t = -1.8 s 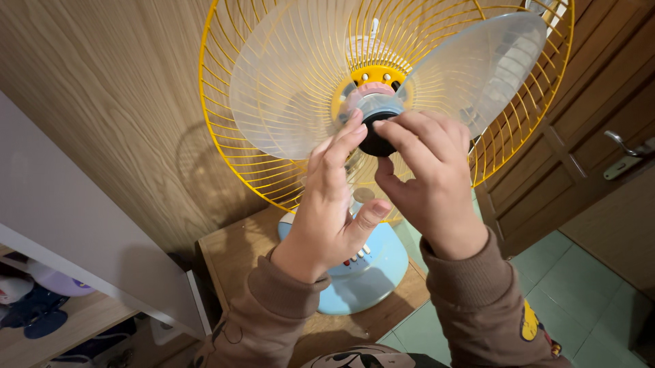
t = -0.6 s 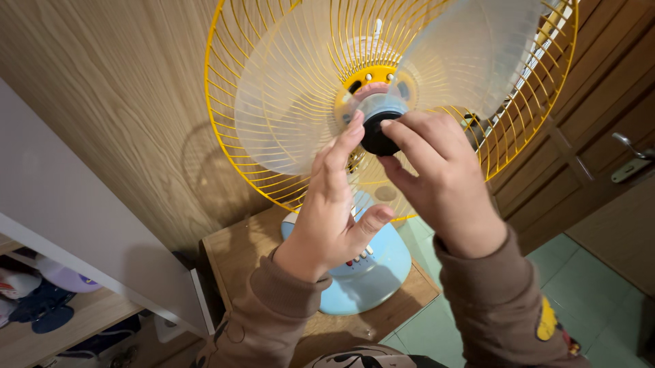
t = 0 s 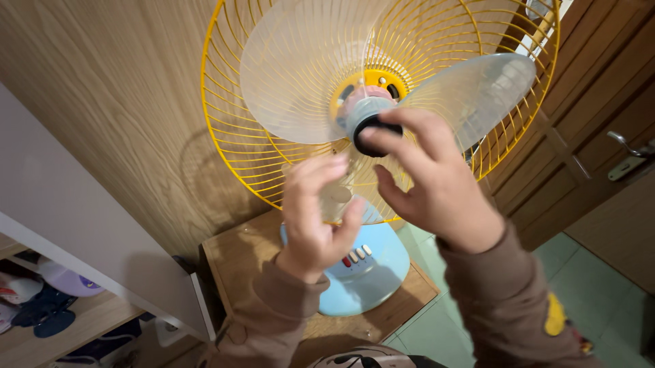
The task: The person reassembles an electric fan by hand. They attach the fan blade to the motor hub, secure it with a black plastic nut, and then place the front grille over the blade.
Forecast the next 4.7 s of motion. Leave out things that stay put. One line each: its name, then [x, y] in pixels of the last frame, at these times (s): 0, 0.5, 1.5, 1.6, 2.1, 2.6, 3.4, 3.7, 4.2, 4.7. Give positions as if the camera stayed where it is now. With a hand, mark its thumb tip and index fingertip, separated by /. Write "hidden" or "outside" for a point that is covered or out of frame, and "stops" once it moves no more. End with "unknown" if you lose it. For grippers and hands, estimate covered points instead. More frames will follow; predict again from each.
left hand: [362, 192]/[336, 158] [356, 162]/[346, 131] [356, 153]/[354, 98] [361, 157]/[351, 101] [368, 172]/[344, 125] [372, 163]/[333, 127] [365, 164]/[362, 112] [371, 168]/[367, 115] [364, 165]/[361, 111] [347, 202]/[323, 161]
right hand: [379, 167]/[375, 133] [369, 149]/[400, 125] [394, 162]/[369, 135] [389, 159]/[366, 131] [355, 155]/[402, 132] [356, 145]/[402, 134] [352, 142]/[385, 127] [377, 147]/[379, 134] [373, 151]/[382, 136] [453, 155]/[488, 104]

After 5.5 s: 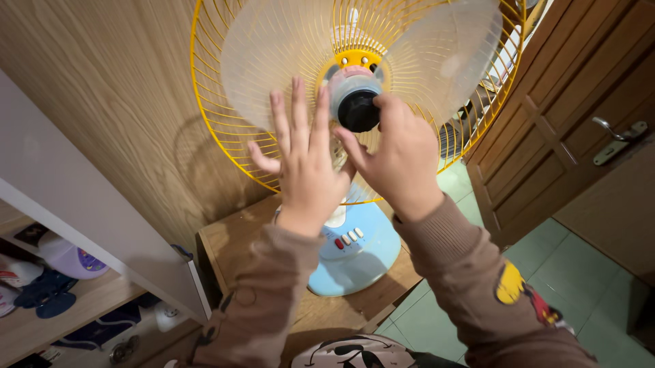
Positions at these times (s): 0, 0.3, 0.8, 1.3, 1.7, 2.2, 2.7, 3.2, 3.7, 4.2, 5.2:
left hand: [352, 146]/[324, 90] [346, 133]/[324, 79] [351, 135]/[324, 76] [346, 148]/[325, 89] [371, 209]/[348, 165] [463, 246]/[464, 212] outside outside outside outside outside
right hand: [340, 130]/[376, 100] [327, 120]/[369, 98] [338, 122]/[363, 111] [353, 147]/[360, 108] [392, 213]/[415, 169] [516, 267]/[523, 244] outside outside outside outside outside

